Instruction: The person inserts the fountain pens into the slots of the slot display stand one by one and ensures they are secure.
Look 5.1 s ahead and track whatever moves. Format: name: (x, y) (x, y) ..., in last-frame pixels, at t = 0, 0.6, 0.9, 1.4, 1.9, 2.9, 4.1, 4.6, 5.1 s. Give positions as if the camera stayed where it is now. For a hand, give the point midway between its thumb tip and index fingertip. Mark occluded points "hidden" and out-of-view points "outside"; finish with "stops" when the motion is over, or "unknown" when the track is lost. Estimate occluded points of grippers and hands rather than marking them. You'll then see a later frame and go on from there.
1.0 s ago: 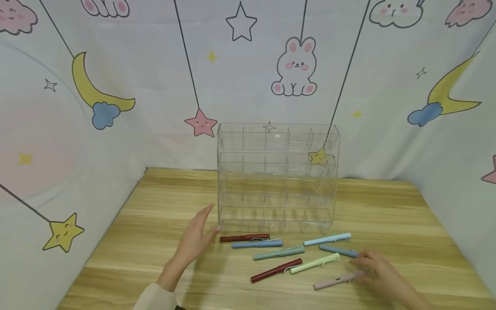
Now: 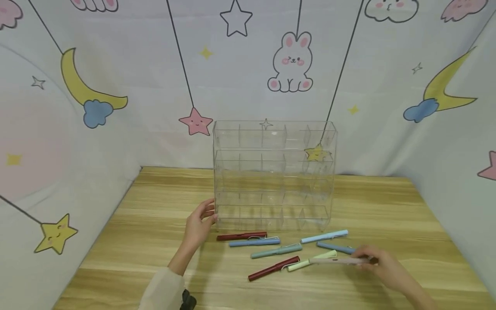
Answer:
pale pink fountain pen: (339, 261) (285, 214) (258, 213) (243, 214) (236, 215) stops
right hand: (347, 260) (292, 215) (265, 215) (247, 214) (239, 214) (245, 213) (347, 247) (351, 251) (352, 252)

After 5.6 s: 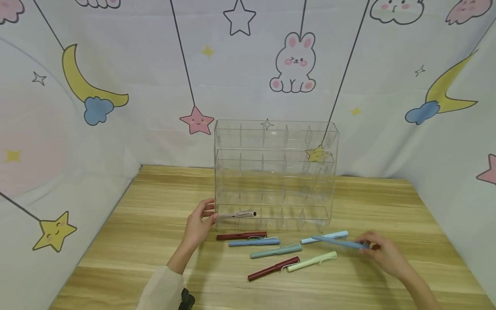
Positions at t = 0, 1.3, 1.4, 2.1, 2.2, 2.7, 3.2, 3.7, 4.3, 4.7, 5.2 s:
steel blue fountain pen: (341, 243) (265, 216) stops
right hand: (349, 244) (270, 215) (267, 214) (269, 210) (271, 211) (271, 214) (271, 214) (286, 218) (315, 249) (318, 258) (319, 258)

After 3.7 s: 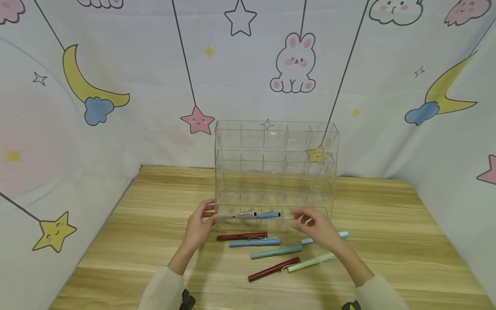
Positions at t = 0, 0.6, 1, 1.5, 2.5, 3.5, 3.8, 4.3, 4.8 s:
pale lime green fountain pen: (312, 262) (312, 262) (312, 262) (312, 262) (315, 264) (316, 230) (309, 218) (295, 216) (288, 216)
right hand: (287, 218) (316, 249) (319, 258) (320, 258) (321, 260) (323, 230) (313, 218) (295, 215) (287, 213)

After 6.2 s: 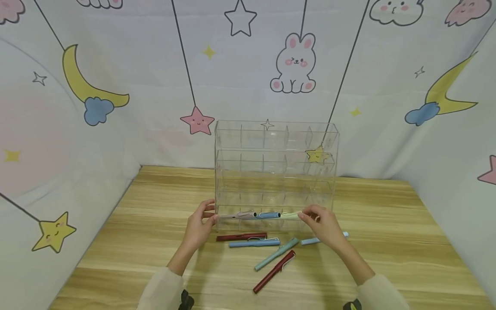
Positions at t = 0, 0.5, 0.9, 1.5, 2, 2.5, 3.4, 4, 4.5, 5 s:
light sky blue fountain pen: (318, 240) (318, 240) (318, 240) (318, 240) (326, 240) (326, 240) (329, 246) (329, 245) (332, 232) (326, 222)
right hand: (294, 214) (295, 215) (297, 213) (325, 220) (332, 234) (332, 238) (333, 245) (333, 246) (339, 236) (327, 223)

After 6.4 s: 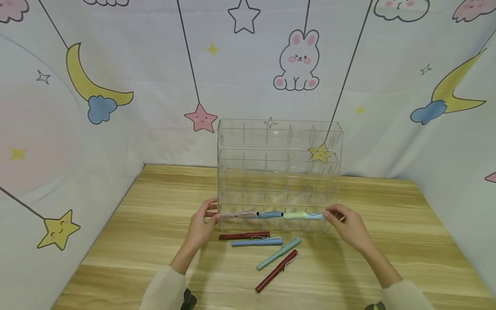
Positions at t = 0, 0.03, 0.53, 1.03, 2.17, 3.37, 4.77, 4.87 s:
dark red fountain pen: (277, 271) (277, 271) (277, 271) (277, 271) (277, 271) (275, 267) (293, 259) (298, 255)
right hand: (318, 212) (318, 212) (319, 214) (320, 215) (304, 247) (284, 263) (301, 255) (306, 252)

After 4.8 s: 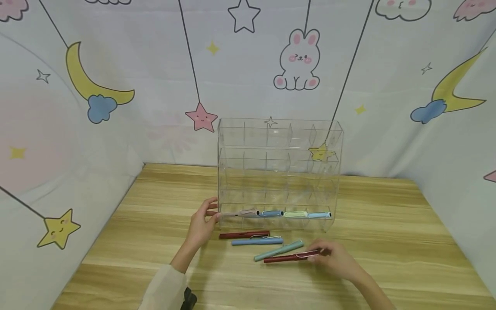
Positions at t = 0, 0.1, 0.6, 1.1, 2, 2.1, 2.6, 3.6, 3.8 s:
dark red fountain pen: (293, 257) (298, 254) (331, 233) (350, 222) (350, 214) (346, 215) (336, 215) stops
right hand: (301, 254) (307, 251) (338, 233) (356, 220) (351, 211) (346, 212) (331, 213) (338, 212) (339, 212)

